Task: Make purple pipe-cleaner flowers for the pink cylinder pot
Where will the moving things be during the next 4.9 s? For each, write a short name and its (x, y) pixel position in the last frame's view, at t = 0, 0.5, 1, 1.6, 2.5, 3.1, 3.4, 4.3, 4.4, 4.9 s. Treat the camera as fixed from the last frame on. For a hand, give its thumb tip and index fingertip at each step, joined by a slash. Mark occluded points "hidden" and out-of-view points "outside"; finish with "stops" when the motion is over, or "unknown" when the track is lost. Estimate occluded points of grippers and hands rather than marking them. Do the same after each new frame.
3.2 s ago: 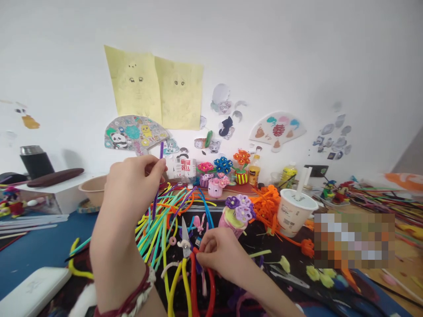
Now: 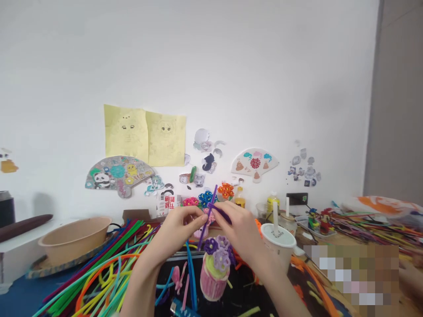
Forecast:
purple pipe cleaner: (208, 217) (205, 216) (204, 219) (207, 221) (208, 218) (207, 216) (207, 217) (208, 210) (207, 209) (216, 213)
bunch of purple pipe-cleaner pieces: (217, 210) (215, 216) (213, 218) (210, 215) (210, 214) (210, 213) (210, 218) (213, 215) (213, 214) (219, 214)
left hand: (211, 214)/(207, 227) (210, 224)/(206, 238) (210, 219)/(202, 239) (206, 220)/(206, 202) (207, 222)/(214, 208) (205, 224)/(215, 208) (206, 225)/(215, 214) (207, 222)/(215, 217) (207, 221)/(214, 218) (211, 221)/(218, 226)
right hand: (214, 211)/(210, 211) (210, 217)/(207, 216) (208, 219)/(205, 219) (210, 220)/(207, 223) (213, 218)/(206, 214) (211, 219)/(207, 219) (211, 219)/(207, 221) (216, 216)/(212, 218) (216, 216)/(212, 218) (226, 213)/(216, 214)

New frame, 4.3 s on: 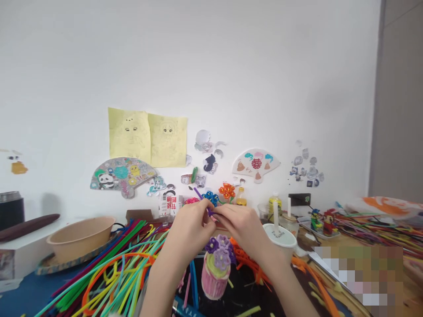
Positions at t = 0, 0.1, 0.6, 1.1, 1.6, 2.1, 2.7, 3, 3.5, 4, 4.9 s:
purple pipe cleaner: (208, 210) (207, 208) (216, 212) (216, 215) (217, 218) (218, 221) (222, 206) (215, 201) (218, 212) (228, 232) (223, 200)
bunch of purple pipe-cleaner pieces: (213, 214) (213, 213) (218, 213) (227, 214) (236, 216) (234, 215) (230, 210) (236, 213) (239, 212) (240, 223) (242, 212)
left hand: (207, 221)/(215, 217) (207, 220)/(214, 217) (211, 220)/(218, 225) (213, 220)/(216, 229) (219, 214)/(219, 221) unknown
right hand: (216, 215)/(212, 217) (216, 215)/(212, 218) (226, 212)/(215, 214) (223, 212)/(219, 215) (222, 215)/(221, 224) (220, 217)/(217, 221) (223, 212)/(221, 220) (220, 211)/(217, 216) (224, 210)/(222, 216) (229, 225)/(224, 231) (228, 210)/(223, 213)

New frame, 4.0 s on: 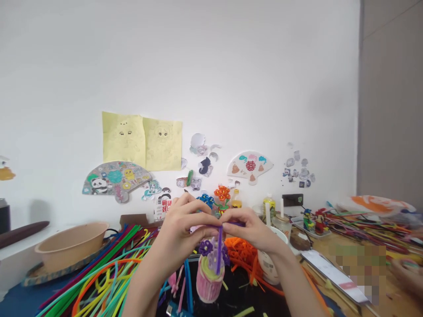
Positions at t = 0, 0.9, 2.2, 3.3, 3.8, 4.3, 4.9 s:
purple pipe cleaner: (220, 234) (215, 203) (211, 200) (218, 203) (228, 207) (219, 203) (206, 211)
bunch of purple pipe-cleaner pieces: (231, 225) (233, 214) (227, 204) (237, 190) (240, 189) (232, 189) (208, 195)
left hand: (219, 229)/(227, 228) (216, 204)/(213, 214) (216, 203)/(215, 212) (227, 204)/(227, 213) (229, 200)/(228, 211) (227, 204)/(222, 203) (220, 203)/(218, 210)
right hand: (220, 227)/(217, 233) (219, 212)/(215, 216) (226, 201)/(224, 199) (225, 198)/(226, 209) (232, 196)/(237, 210) (222, 210)/(222, 206) (218, 218)/(208, 193)

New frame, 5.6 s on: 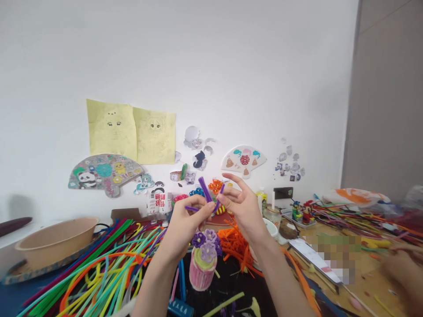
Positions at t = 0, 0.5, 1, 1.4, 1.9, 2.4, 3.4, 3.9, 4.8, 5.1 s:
bunch of purple pipe-cleaner pieces: (207, 195) (208, 195) (211, 197) (203, 199) (201, 198) (203, 200) (203, 201) (205, 203) (203, 201) (203, 198)
left hand: (218, 203)/(209, 216) (220, 204)/(212, 215) (212, 206)/(206, 203) (207, 199)/(202, 204) (203, 198)/(202, 203) (200, 198)/(198, 206) (204, 195)/(202, 200) (206, 200)/(203, 205) (198, 198)/(193, 204) (198, 196)/(194, 203)
right hand: (217, 196)/(222, 175) (209, 201)/(210, 198) (209, 203)/(212, 205) (204, 204)/(205, 205) (204, 203)/(203, 204) (207, 200)/(206, 204) (202, 203)/(202, 202) (206, 200)/(202, 203) (207, 203)/(205, 199) (210, 197)/(209, 195)

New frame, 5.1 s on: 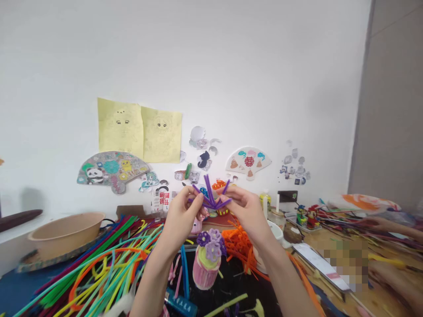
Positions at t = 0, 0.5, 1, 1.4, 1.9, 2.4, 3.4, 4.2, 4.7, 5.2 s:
bunch of purple pipe-cleaner pieces: (211, 196) (218, 199) (221, 204) (220, 205) (216, 199) stops
left hand: (206, 194)/(201, 201) (211, 196)/(206, 200) (214, 198)/(210, 201) (221, 203)/(216, 212) (217, 202)/(211, 204) (213, 198)/(209, 201) (218, 199)/(213, 203) (219, 203)/(211, 208) stops
right hand: (218, 196)/(216, 194) (213, 204)/(210, 202) (216, 211)/(210, 203) (215, 217)/(211, 210) (213, 212)/(213, 214) (216, 205)/(212, 210) (215, 209)/(218, 216) (217, 201)/(218, 208) (213, 205)/(215, 211) (215, 206)/(213, 210)

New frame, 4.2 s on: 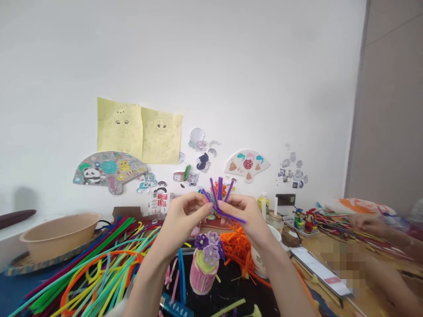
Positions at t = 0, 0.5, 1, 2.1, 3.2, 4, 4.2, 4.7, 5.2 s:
bunch of purple pipe-cleaner pieces: (219, 199) (216, 199) (218, 199) (214, 193) (207, 207) (201, 200) (202, 199) (204, 200) (211, 195)
left hand: (218, 206)/(210, 211) (216, 204)/(213, 209) (218, 205)/(213, 210) (214, 198)/(212, 202) (221, 205)/(213, 214) (207, 191)/(203, 203) (207, 190)/(204, 201) (209, 191)/(206, 198) (214, 206)/(207, 199)
right hand: (217, 203)/(217, 211) (212, 207)/(214, 213) (214, 208)/(212, 212) (210, 205)/(210, 209) (210, 217)/(213, 226) (204, 201)/(203, 218) (207, 198)/(204, 211) (211, 196)/(206, 201) (218, 193)/(212, 203)

